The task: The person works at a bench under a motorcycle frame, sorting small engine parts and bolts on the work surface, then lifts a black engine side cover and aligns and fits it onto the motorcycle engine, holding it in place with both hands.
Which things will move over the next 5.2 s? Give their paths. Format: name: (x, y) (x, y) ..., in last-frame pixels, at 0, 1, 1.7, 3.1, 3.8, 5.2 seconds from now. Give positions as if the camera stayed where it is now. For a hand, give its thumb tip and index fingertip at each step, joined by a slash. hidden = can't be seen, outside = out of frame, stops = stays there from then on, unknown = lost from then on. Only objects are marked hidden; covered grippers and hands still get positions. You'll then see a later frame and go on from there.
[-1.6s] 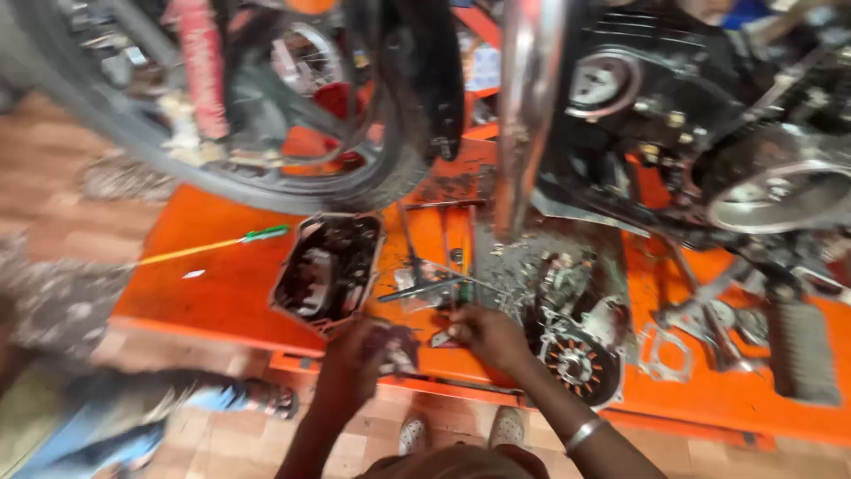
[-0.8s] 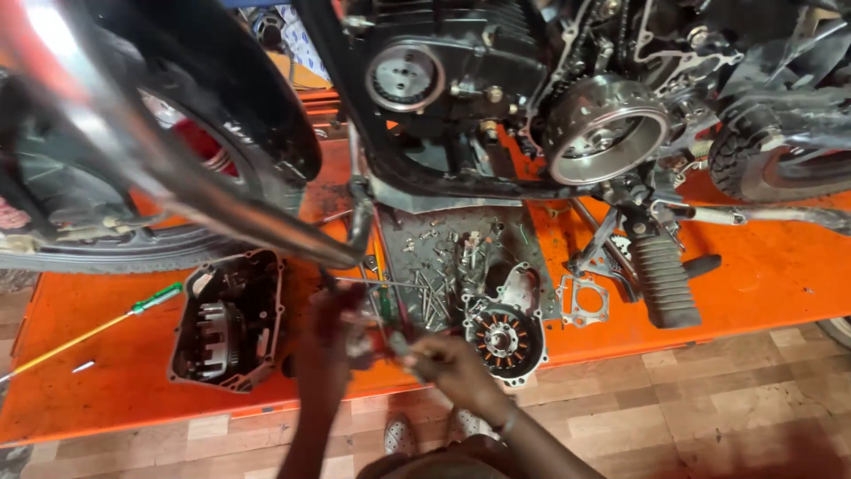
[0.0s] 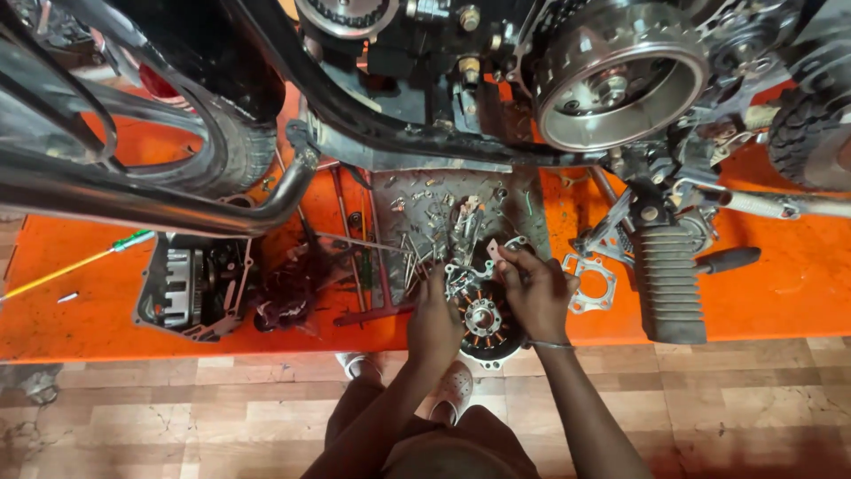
small flat metal scraper blade: (496, 251) (490, 253) (493, 249) hidden (538, 245) hidden
engine side cover with copper stator coils: (485, 306) (481, 306) (480, 304) (509, 262) (495, 315) (491, 318)
left hand: (452, 303)/(439, 263) (444, 301)/(431, 262) (443, 301)/(429, 262) (495, 304)/(484, 272) (487, 291)/(478, 280) (486, 293)/(479, 282)
right hand: (502, 263)/(502, 253) (495, 266)/(498, 257) (500, 258)/(502, 251) (500, 213)/(502, 194) (531, 258)/(549, 236) (531, 263)/(527, 236)

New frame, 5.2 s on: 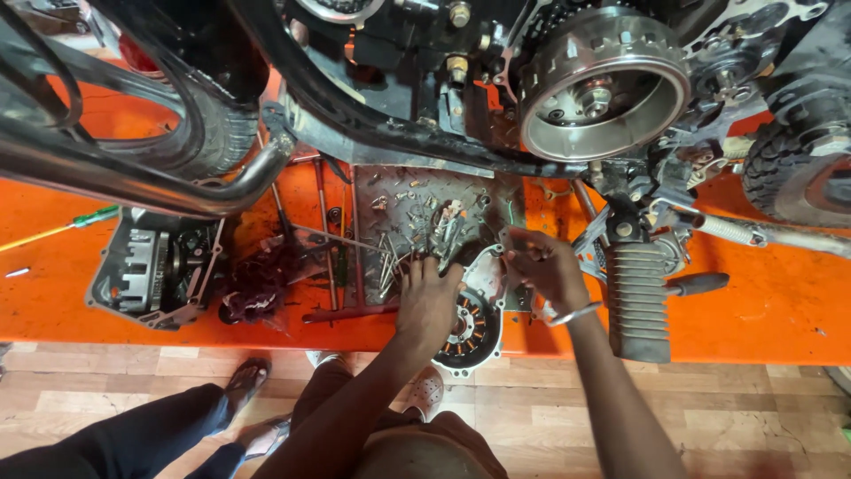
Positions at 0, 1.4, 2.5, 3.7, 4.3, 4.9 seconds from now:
small flat metal scraper blade: hidden (517, 258) (522, 249) (519, 247) (535, 280) (521, 304)
left hand: (462, 288)/(456, 277) (467, 289)/(460, 279) (469, 286)/(461, 277) (465, 287)/(463, 276) (503, 266)/(504, 251) (499, 259)/(495, 253)
right hand: (510, 261)/(508, 234) (505, 264)/(516, 230) (523, 261)/(525, 250) (523, 259)/(525, 249) (539, 291)/(530, 286) (530, 322)/(520, 314)

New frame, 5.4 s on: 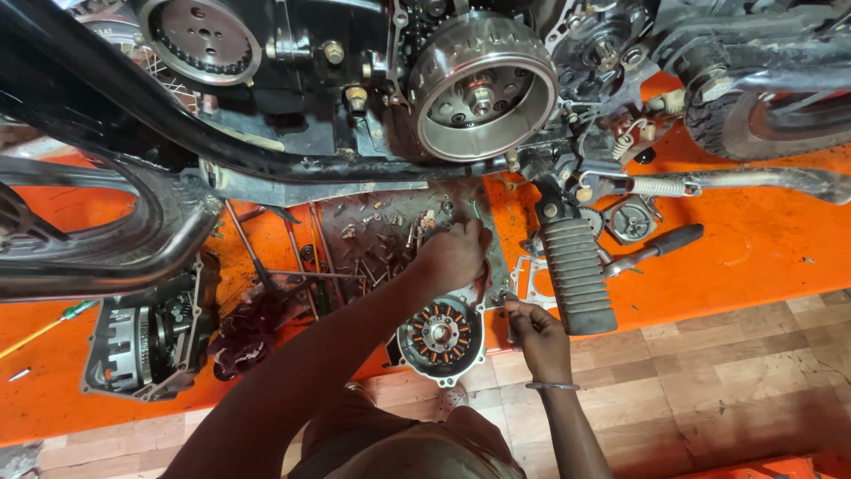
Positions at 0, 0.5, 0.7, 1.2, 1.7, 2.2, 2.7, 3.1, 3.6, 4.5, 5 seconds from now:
small flat metal scraper blade: (507, 299) (519, 316) (533, 312) (472, 261) (443, 254) (433, 249) (438, 246) (437, 244) (434, 244) (448, 232) (407, 267)
left hand: (465, 261)/(459, 246) (368, 243)/(360, 238) (335, 259)/(335, 243) (416, 305)/(392, 280) (418, 306)/(388, 291) (413, 306)/(391, 301) (412, 307)/(391, 301) (412, 306)/(391, 301) (412, 307)/(389, 292) (416, 310)/(392, 300) (416, 308)/(393, 302)
right hand: (516, 314)/(507, 307) (534, 323)/(528, 314) (535, 326)/(540, 308) (474, 265)/(478, 252) (446, 262)/(453, 249) (434, 260)/(443, 247) (439, 256)/(445, 244) (439, 254)/(447, 243) (437, 254)/(444, 242) (451, 246)/(461, 237) (429, 286)/(416, 264)

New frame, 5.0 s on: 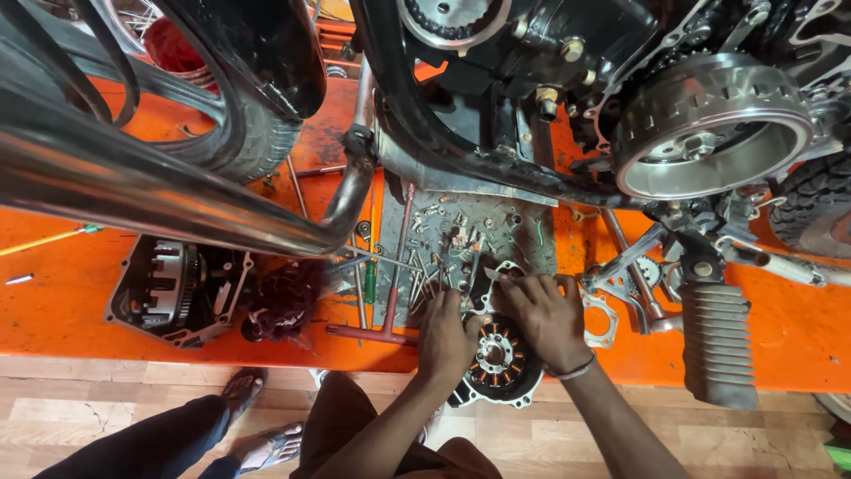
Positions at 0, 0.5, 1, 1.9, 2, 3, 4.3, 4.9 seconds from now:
small flat metal scraper blade: (493, 274) (496, 269) (566, 287) (527, 356) (525, 341) (499, 329) (497, 318) (491, 316)
engine side cover with copper stator coils: (497, 346) (499, 346) (503, 335) (454, 273) (458, 275) (454, 277) (448, 272) (444, 272)
left hand: (486, 317)/(461, 303) (485, 319)/(460, 302) (470, 346)/(453, 321) (467, 240)/(483, 237) (471, 249)/(501, 229) (509, 290)/(505, 248) (492, 296)/(492, 236) (490, 305)/(494, 234)
right hand: (512, 299)/(504, 273) (508, 292)/(512, 272) (571, 299)/(565, 300) (536, 373)/(532, 377) (531, 349)/(526, 359) (504, 326)/(509, 336) (505, 318)/(508, 324) (500, 318)/(503, 321)

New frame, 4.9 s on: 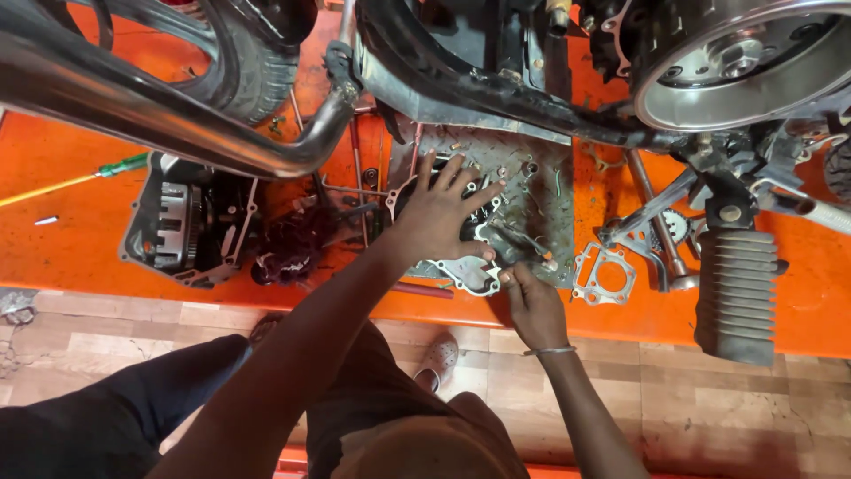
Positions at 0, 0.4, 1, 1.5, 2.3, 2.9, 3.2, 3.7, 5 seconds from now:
small flat metal scraper blade: (496, 271) (502, 278) (504, 260) (514, 265) (505, 264) (513, 261) (512, 266) (509, 258) (511, 266)
right hand: (505, 273)/(508, 276) (508, 274)/(513, 281) (515, 266)/(520, 270) (514, 268)/(523, 270) (513, 266)/(517, 266) (520, 263)/(526, 262) (520, 265)/(524, 264) stops

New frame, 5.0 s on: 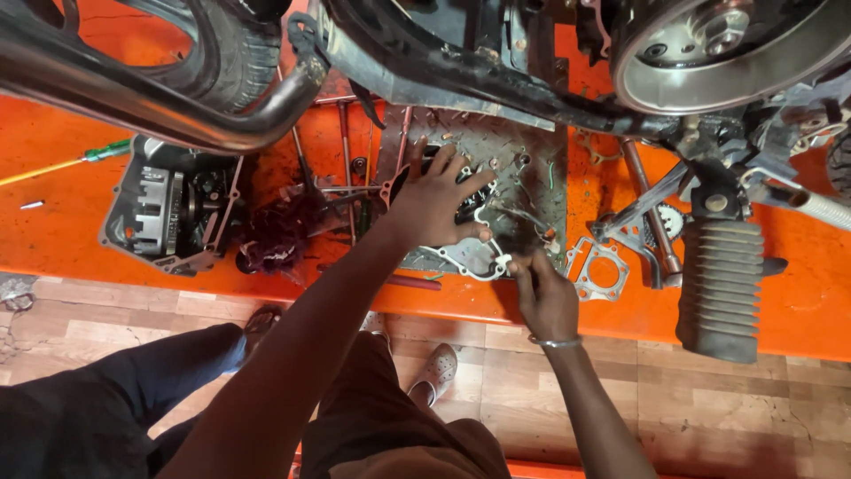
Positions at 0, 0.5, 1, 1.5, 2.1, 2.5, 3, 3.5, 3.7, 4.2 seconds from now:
small flat metal scraper blade: (504, 261) (504, 250) (502, 267) (507, 270) (511, 264) (537, 265) (536, 247) (523, 253) (534, 247) (508, 249)
engine side cover with copper stator coils: (444, 213) (445, 214) (445, 214) (451, 210) (455, 212) (472, 219) stops
left hand: (489, 239)/(492, 173) (488, 240)/(495, 173) (491, 240)/(493, 170) (496, 238)/(498, 167) (499, 238)/(505, 168) (512, 213)/(481, 161) (510, 207)/(472, 160) stops
right hand: (513, 263)/(519, 264) (514, 256)/(524, 259) (513, 264)/(521, 266) (517, 273)/(522, 275) (520, 269)/(526, 270) (538, 275)/(539, 275) (542, 249)/(538, 259) (531, 254)/(527, 263) (533, 254)/(527, 260) (510, 261)/(499, 266)

